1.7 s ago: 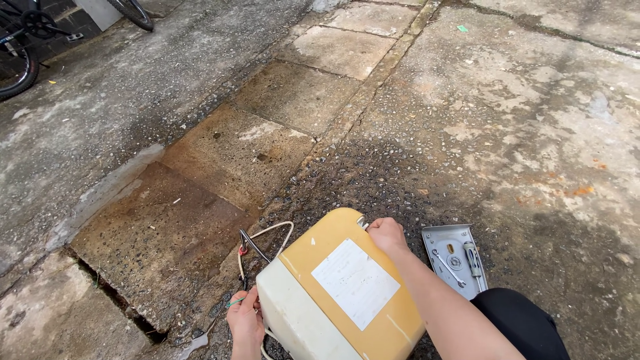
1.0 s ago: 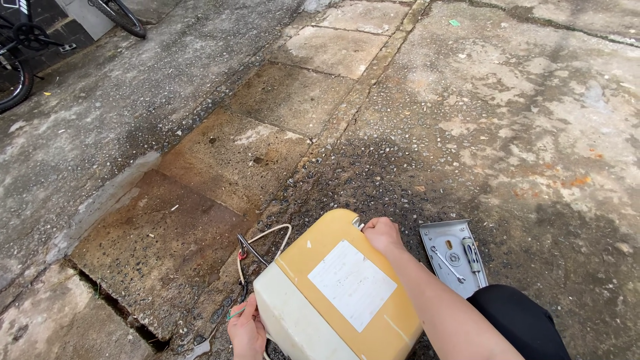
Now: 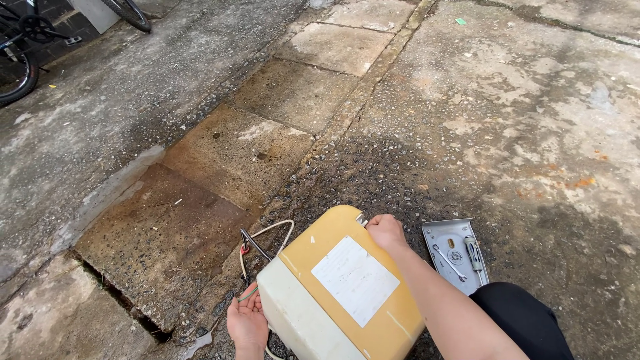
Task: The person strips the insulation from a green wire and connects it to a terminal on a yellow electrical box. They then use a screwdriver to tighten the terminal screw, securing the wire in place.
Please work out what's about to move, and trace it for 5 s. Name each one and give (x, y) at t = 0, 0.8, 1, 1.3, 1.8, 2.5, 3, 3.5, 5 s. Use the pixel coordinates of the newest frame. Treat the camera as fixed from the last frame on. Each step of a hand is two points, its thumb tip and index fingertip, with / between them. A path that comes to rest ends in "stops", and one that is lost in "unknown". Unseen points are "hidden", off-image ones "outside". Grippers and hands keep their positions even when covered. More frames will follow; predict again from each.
yellow and white electrical box: (340, 289) (343, 291) (344, 293) (343, 291) (346, 292) (344, 294) (345, 296) (343, 297) (344, 302)
white power cord with green wire: (244, 272) (241, 275) (243, 277) (242, 276) (243, 281) (244, 284) (255, 294) (257, 286) (247, 287)
left hand: (233, 300)/(254, 286) (249, 291)/(248, 287) (251, 283)/(253, 285) (251, 281)/(253, 281) (253, 279)/(255, 283) (253, 281)/(254, 285) (250, 300)/(251, 302) (246, 297)/(257, 301) (254, 282)/(254, 293)
right hand: (375, 229)/(365, 230) (378, 230)/(369, 234) (380, 233)/(375, 238) (380, 232)/(374, 237) (380, 231)/(374, 236) (379, 233)/(375, 238) (372, 230)/(362, 234) (371, 232)/(365, 237) (376, 234)/(368, 239)

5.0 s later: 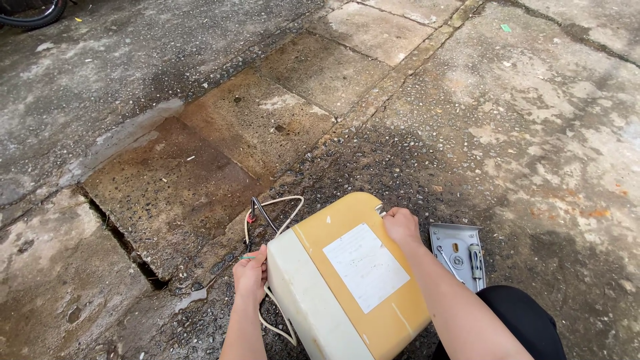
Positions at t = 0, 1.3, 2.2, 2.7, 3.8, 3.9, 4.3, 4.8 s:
yellow and white electrical box: (350, 279) (360, 284) (378, 292) stops
white power cord with green wire: (258, 248) (267, 250) (269, 266) (261, 272) (249, 268) stops
left hand: (265, 245)/(263, 255) (270, 252)/(274, 253) (292, 246)/(296, 253) (287, 257)/(293, 261) (279, 250)/(274, 254) (278, 250)/(275, 253) (276, 250)/(274, 255) (271, 252)/(273, 253)
right hand: (393, 221)/(384, 224) (401, 228)/(393, 229) (392, 221)/(403, 205) (286, 261)/(293, 260) (285, 260)/(291, 264) (286, 258)/(291, 263) (288, 262)/(287, 265) (285, 259)/(283, 260)

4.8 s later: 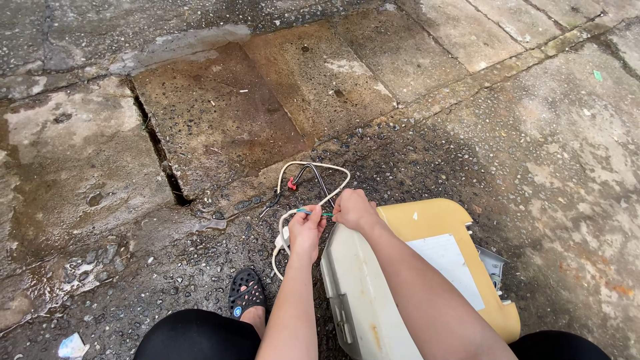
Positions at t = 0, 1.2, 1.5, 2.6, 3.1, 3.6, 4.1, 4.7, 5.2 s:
left hand: (318, 207)/(319, 208) (342, 215)/(338, 217) (324, 211)/(331, 218) (342, 214)/(343, 212) (313, 209)/(311, 209) (334, 207)/(328, 204) (331, 210)/(325, 210) (301, 209)/(309, 208) (314, 202)/(317, 205)

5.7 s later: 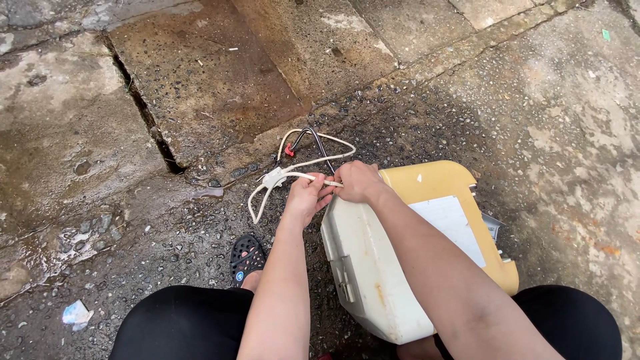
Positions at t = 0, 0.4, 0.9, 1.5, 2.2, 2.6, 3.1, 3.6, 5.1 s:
yellow and white electrical box: (420, 250) (419, 250) (417, 249) (411, 246) (407, 246) (406, 240) (412, 236) (413, 235) (381, 217)
white power cord with green wire: (290, 174) (295, 178) (300, 178) (307, 168) (306, 173) (312, 170) (318, 167) (320, 167) (320, 145)
left hand: (322, 174)/(325, 177) (325, 175)/(330, 177) (326, 173)/(330, 176) (330, 164)/(334, 167) (320, 165)/(329, 168) (318, 165)/(327, 168) (316, 167)/(325, 168) (317, 166)/(325, 168) (278, 160)/(283, 164)
right hand: (336, 189)/(338, 190) (331, 187)/(334, 179) (482, 171)/(473, 188) (486, 177)/(472, 202) (477, 202)/(483, 204) (466, 213)/(460, 214) (475, 195)/(473, 196) (476, 190)/(478, 194) (444, 191)/(444, 181)

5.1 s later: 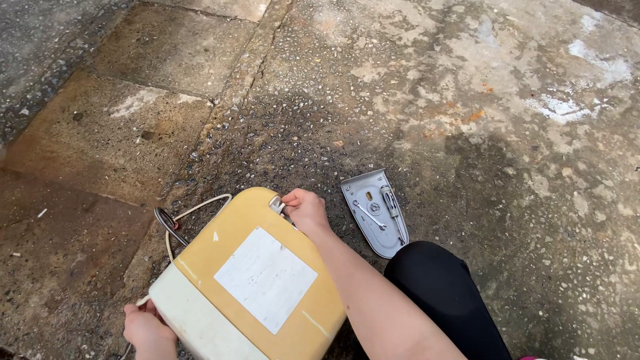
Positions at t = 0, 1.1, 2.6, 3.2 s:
yellow and white electrical box: (250, 283) (262, 286) (284, 287) (270, 293)
white power cord with green wire: (168, 250) (158, 276) (170, 275) (149, 296)
screwdriver: (392, 207) (392, 207) (425, 197) (191, 229)
left hand: (129, 306)/(141, 301) (126, 295)/(141, 291) (145, 290)/(170, 282) (141, 304)/(165, 293)
right hand: (288, 209)/(282, 202) (342, 199)/(339, 195) (425, 197)/(425, 206) (228, 234)/(228, 245)

